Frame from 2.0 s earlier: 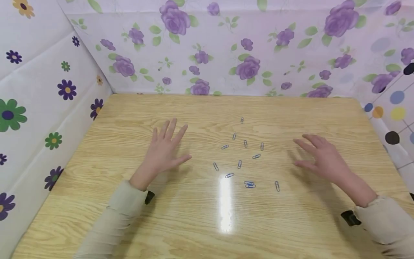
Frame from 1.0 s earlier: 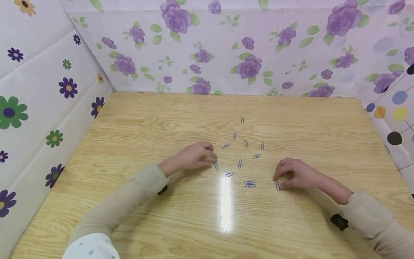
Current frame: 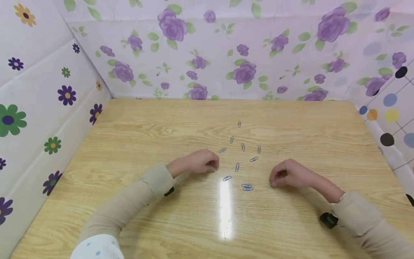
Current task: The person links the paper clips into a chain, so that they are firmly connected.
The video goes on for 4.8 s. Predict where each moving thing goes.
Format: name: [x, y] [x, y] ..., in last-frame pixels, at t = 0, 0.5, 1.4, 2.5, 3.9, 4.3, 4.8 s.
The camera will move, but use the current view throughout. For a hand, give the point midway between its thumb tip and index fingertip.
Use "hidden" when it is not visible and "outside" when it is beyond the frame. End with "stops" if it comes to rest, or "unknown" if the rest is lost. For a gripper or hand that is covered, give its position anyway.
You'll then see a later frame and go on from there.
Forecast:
blue paper clip: [215, 170] [220, 156] [232, 146] [232, 140] [230, 142] stops
blue paper clip: [271, 184] [262, 170] [242, 144] [236, 139] [236, 142] stops
left hand: [214, 169] [218, 157] [226, 144] [228, 139] [225, 142] stops
right hand: [267, 183] [259, 168] [240, 144] [234, 139] [236, 138] [236, 139] [245, 137]

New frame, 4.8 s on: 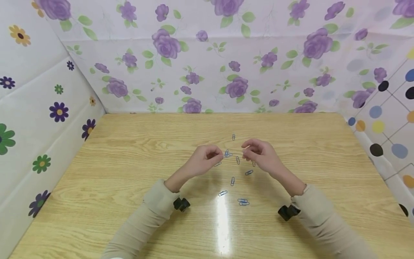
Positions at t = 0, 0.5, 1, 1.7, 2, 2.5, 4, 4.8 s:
blue paper clip: [249, 172] [249, 172] [249, 172] [248, 174] [246, 168] [248, 167] [234, 159] [233, 158]
right hand: [239, 149] [245, 160] [246, 171] [245, 173] [243, 168] [245, 165] [233, 159] [232, 158]

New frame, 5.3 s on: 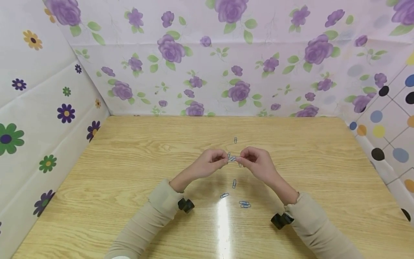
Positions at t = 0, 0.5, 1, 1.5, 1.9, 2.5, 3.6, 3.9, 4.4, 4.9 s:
right hand: [235, 159] [233, 159] [235, 159] [237, 161] [235, 161] [235, 160] [252, 161] [252, 162] stops

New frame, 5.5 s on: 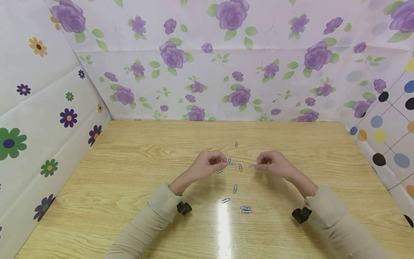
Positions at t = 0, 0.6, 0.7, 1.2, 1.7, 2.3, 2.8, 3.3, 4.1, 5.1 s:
blue paper clip: [254, 166] [247, 163] [245, 163] [236, 160] [234, 161] [234, 162] [236, 162] [235, 163] [232, 163] [230, 164]
right hand: [252, 166] [246, 163] [244, 163] [238, 160] [234, 160] [235, 163] [238, 163] [236, 163] [235, 162] [233, 143]

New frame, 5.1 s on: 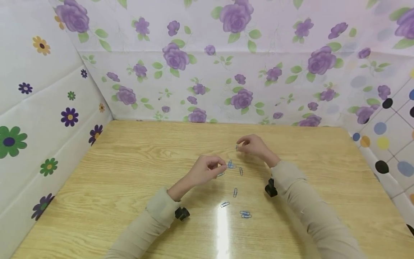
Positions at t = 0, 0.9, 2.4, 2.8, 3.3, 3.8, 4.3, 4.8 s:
blue paper clip: [237, 148] [238, 149] [239, 155] [235, 159] [236, 161] [237, 163] [237, 162] [233, 162]
right hand: [234, 146] [235, 147] [239, 154] [235, 157] [234, 160] [237, 161] [237, 160] [233, 161]

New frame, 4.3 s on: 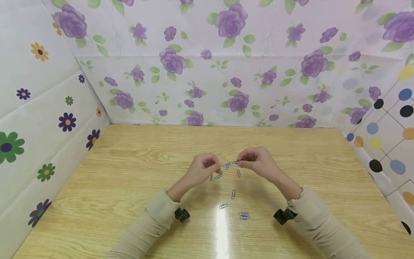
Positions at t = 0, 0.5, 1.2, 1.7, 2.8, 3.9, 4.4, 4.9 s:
blue paper clip: [234, 163] [230, 163] [229, 165] [229, 168] [225, 168] [224, 170] stops
blue paper clip: [239, 173] [239, 173] [239, 173] [239, 173] [239, 173] [239, 166] [232, 168] [227, 170]
right hand: [234, 162] [230, 162] [228, 165] [234, 165] [235, 171] [238, 163] [232, 166] [226, 168]

